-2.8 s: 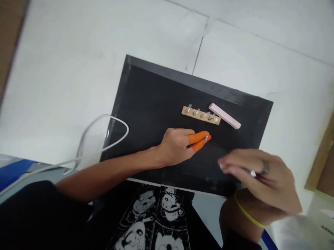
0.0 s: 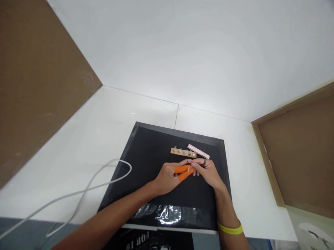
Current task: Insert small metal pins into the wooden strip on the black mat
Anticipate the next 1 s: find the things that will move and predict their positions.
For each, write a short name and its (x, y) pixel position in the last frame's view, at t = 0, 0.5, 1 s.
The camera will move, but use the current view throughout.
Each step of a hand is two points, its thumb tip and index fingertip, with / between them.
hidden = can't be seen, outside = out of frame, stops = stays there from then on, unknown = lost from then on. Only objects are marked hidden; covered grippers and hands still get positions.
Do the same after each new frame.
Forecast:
right hand: (190, 164)/(187, 165) (191, 164)/(187, 166) (196, 161)/(196, 166)

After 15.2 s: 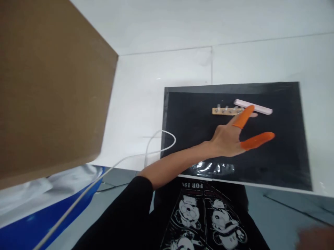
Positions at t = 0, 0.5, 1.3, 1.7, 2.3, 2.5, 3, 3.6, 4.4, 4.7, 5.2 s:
wooden strip: (230, 111) (230, 111) (230, 111) (230, 111) (230, 111) (230, 111) (230, 111) (230, 111) (235, 110) stops
pink stick-shaped tool: (254, 107) (254, 107) (254, 107) (254, 107) (254, 107) (254, 107) (254, 107) (254, 107) (272, 97) (285, 70) (275, 71)
metal peg with clear tip: (247, 110) (247, 110) (247, 110) (247, 110) (247, 110) (247, 110) (247, 110) (247, 110) (256, 110) (257, 107) (258, 107)
metal peg with clear tip: (218, 108) (218, 108) (218, 108) (218, 108) (218, 108) (218, 108) (218, 108) (218, 108) (222, 108) (225, 105) (224, 106)
left hand: (264, 139)/(262, 118) (265, 136)/(257, 106) (231, 112)/(232, 96) (227, 111)/(227, 95) (228, 110)/(223, 95) (228, 109)/(221, 94) (231, 111)/(223, 95) (218, 115)/(210, 103) (221, 114)/(221, 110) (223, 114)/(221, 109) (226, 113)/(224, 108)

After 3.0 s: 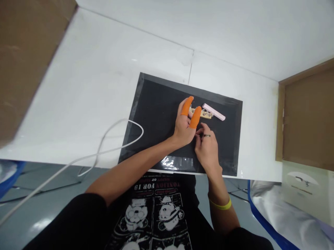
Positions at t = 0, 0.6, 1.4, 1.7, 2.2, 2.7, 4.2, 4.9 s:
pink stick-shaped tool: (214, 112) (214, 112) (227, 108) (237, 91) (232, 89) (233, 89) (246, 91) (252, 81)
metal peg with clear tip: (210, 115) (210, 115) (215, 116) (217, 113) stops
metal peg with clear tip: (190, 108) (190, 108) (193, 109) (195, 106) (194, 107) (196, 108) (197, 102) (206, 83)
left hand: (199, 112)/(195, 97) (189, 114)/(184, 103) (191, 114)/(191, 110) (193, 114)/(192, 110) (195, 114)/(194, 109) (196, 112)/(195, 108) (198, 108)/(193, 108) (205, 85)/(199, 84)
right hand: (199, 136)/(199, 123) (207, 134)/(211, 122) (228, 109)/(230, 109) (243, 92)/(238, 87) (240, 85)/(233, 82) (241, 82)/(231, 82) (252, 89)/(244, 82) (269, 90)/(252, 80)

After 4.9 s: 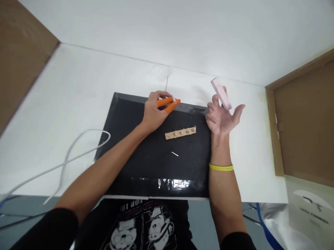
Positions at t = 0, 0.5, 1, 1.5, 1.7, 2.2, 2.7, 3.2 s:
pink stick-shaped tool: (221, 94) (222, 99) (214, 90) (200, 89) (204, 89) (203, 92) (208, 88) (206, 91)
metal peg with clear tip: (175, 99) (188, 94) (186, 91) (184, 90) (184, 90) (184, 90) (185, 92) (185, 93)
left hand: (176, 101)/(172, 100) (188, 95)/(186, 96) (186, 92)/(184, 90) (184, 90)/(182, 90) (184, 91)/(183, 91) (184, 91)/(181, 91) (184, 92)/(182, 92) (185, 93)/(183, 93)
right hand: (239, 102)/(224, 92) (223, 100)/(224, 95) (212, 90)/(213, 87) (196, 92)/(198, 87) (198, 92)/(202, 86) (194, 96)/(200, 91) (200, 93)/(207, 88) (200, 95)/(203, 91)

